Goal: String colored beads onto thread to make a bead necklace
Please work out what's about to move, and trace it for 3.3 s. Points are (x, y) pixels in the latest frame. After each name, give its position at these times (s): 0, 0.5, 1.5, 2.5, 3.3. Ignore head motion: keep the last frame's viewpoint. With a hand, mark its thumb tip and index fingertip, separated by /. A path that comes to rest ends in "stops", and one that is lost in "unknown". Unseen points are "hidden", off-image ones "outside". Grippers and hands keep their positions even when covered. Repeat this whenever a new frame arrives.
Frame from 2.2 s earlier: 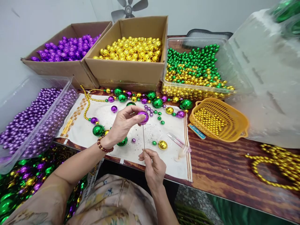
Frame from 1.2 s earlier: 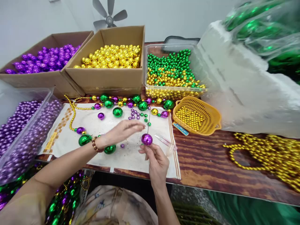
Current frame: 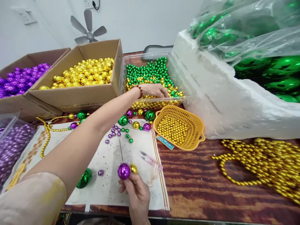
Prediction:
long beading needle: (121, 154) (128, 154) (118, 157) (104, 167) hidden
large purple bead: (124, 171) (129, 172) (115, 179) (101, 188) (90, 182)
small gold bead: hidden hidden (106, 129) (90, 143) hidden
right hand: (127, 177)/(121, 181) (131, 179)/(126, 184) (118, 186)/(117, 187) (106, 196)/(110, 196) (116, 179)/(118, 176)

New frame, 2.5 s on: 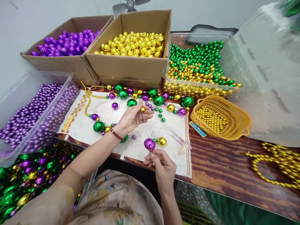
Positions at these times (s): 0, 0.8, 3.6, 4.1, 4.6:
long beading needle: (147, 133) hidden hidden (240, 158) (175, 136)
large purple bead: (150, 144) (153, 133) (139, 141) (141, 145) (141, 145)
large gold bead: (162, 142) (162, 142) (127, 145) stops
small gold bead: (142, 109) hidden hidden (149, 140) (149, 140)
large green bead: (132, 103) (132, 103) (132, 103) (132, 103) (149, 116)
left hand: (144, 98)/(147, 109) (163, 121)/(163, 126) (147, 138)/(147, 140) (132, 109)/(134, 99) (148, 121)/(151, 107)
right hand: (150, 152)/(150, 154) (163, 142)/(161, 141) unknown

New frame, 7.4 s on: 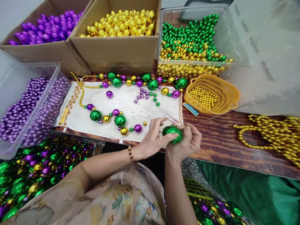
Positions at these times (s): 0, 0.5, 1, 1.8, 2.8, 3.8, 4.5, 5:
long beading needle: (206, 121) (203, 122) (162, 126) (155, 125) (164, 109) (157, 116) (158, 114) (167, 109)
large green bead: (172, 134) (173, 139) (156, 99) (151, 99) (165, 120) (161, 125) stops
small purple bead: hidden hidden hidden hidden hidden (151, 101) (157, 106) (164, 120)
left hand: (178, 135)/(173, 122) (181, 142)/(183, 133) (152, 92)/(154, 94) (147, 91)/(149, 95) (151, 109)/(152, 107) (153, 97)/(155, 96) (162, 99)/(162, 100) (175, 90)/(172, 94)
right hand: (188, 127)/(188, 127) (188, 132)/(190, 130) (164, 144)/(161, 141) (158, 142)/(155, 141) (164, 130)/(162, 132) (164, 137)/(160, 138) (164, 131)/(161, 133) (166, 121)/(166, 116)

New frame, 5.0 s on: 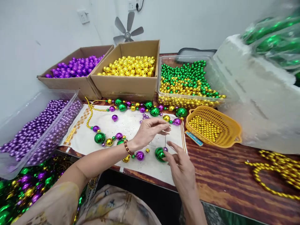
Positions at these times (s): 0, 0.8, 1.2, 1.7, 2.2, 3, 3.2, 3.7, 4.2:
long beading needle: (165, 141) (188, 139) (169, 130) (169, 136) (162, 140) (154, 143) (154, 143) (155, 142) (156, 141)
large green bead: (161, 154) (175, 150) stops
small purple bead: (165, 149) (169, 139) stops
large gold bead: hidden hidden (153, 73) (161, 118) (151, 123) (151, 121) (151, 121) (153, 122) (155, 125)
left hand: (171, 125)/(170, 127) (147, 74)/(144, 72) (152, 69)/(156, 68) (163, 121)/(163, 113) (153, 115)/(154, 118) (151, 112)/(151, 117) (151, 113)/(152, 118) (150, 114)/(154, 117) (155, 119)/(157, 121)
right hand: (166, 151)/(166, 145) (182, 149)/(174, 148) (173, 151)/(167, 150) (170, 155)/(165, 152) (165, 159)/(160, 157) (158, 163)/(153, 161) (158, 163)/(153, 160) (158, 162)/(153, 160) (159, 157)/(154, 155)

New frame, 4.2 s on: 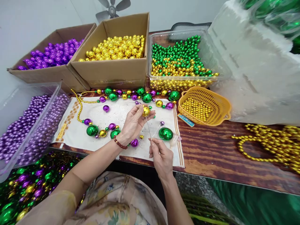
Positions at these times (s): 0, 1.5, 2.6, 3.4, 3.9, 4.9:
long beading needle: (149, 128) (149, 125) (150, 126) (153, 126) (159, 127) (154, 128)
large gold bead: (146, 111) (153, 136) (152, 136) (155, 136) (160, 137) (156, 139)
large purple bead: (106, 109) (138, 106) (147, 109) (135, 109) (136, 110) (139, 113)
left hand: (145, 105)/(147, 107) (137, 100)/(141, 99) (146, 103)/(147, 105) (137, 111)/(140, 110) (154, 116)/(155, 117) (152, 109)/(150, 110)
right hand: (152, 142)/(148, 141) (155, 144)/(152, 144) (154, 144)/(151, 144) (157, 145)/(154, 145) (161, 146)/(158, 146) (158, 148)/(155, 148)

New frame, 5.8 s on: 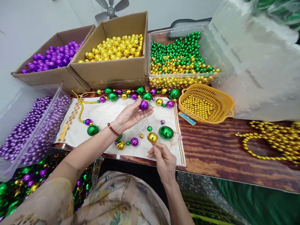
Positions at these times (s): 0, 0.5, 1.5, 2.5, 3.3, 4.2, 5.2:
long beading needle: (148, 123) (148, 122) (148, 120) (155, 118) (158, 113) (150, 114) hidden
large gold bead: (152, 137) (152, 136) (151, 132) (161, 138) (162, 135) (157, 139) (148, 140)
large purple bead: (144, 105) (146, 105) (147, 109) (157, 126) (159, 119) (151, 120) (159, 132)
small green bead: (150, 129) (150, 127) (149, 123) (159, 132) (160, 127) (154, 129) hidden
small gold bead: hidden hidden hidden hidden (173, 65) (145, 103) hidden
left hand: (143, 99)/(145, 102) (145, 101)/(148, 102) (148, 105)/(151, 103) (174, 66)/(175, 69) (175, 62)/(175, 62) (145, 101)/(145, 102) (169, 123)/(169, 119)
right hand: (154, 146)/(151, 146) (153, 143)/(151, 144) (153, 139)/(150, 142) (164, 142)/(158, 143) (164, 141)/(159, 144) (159, 146)/(157, 149) (171, 126)/(168, 125)

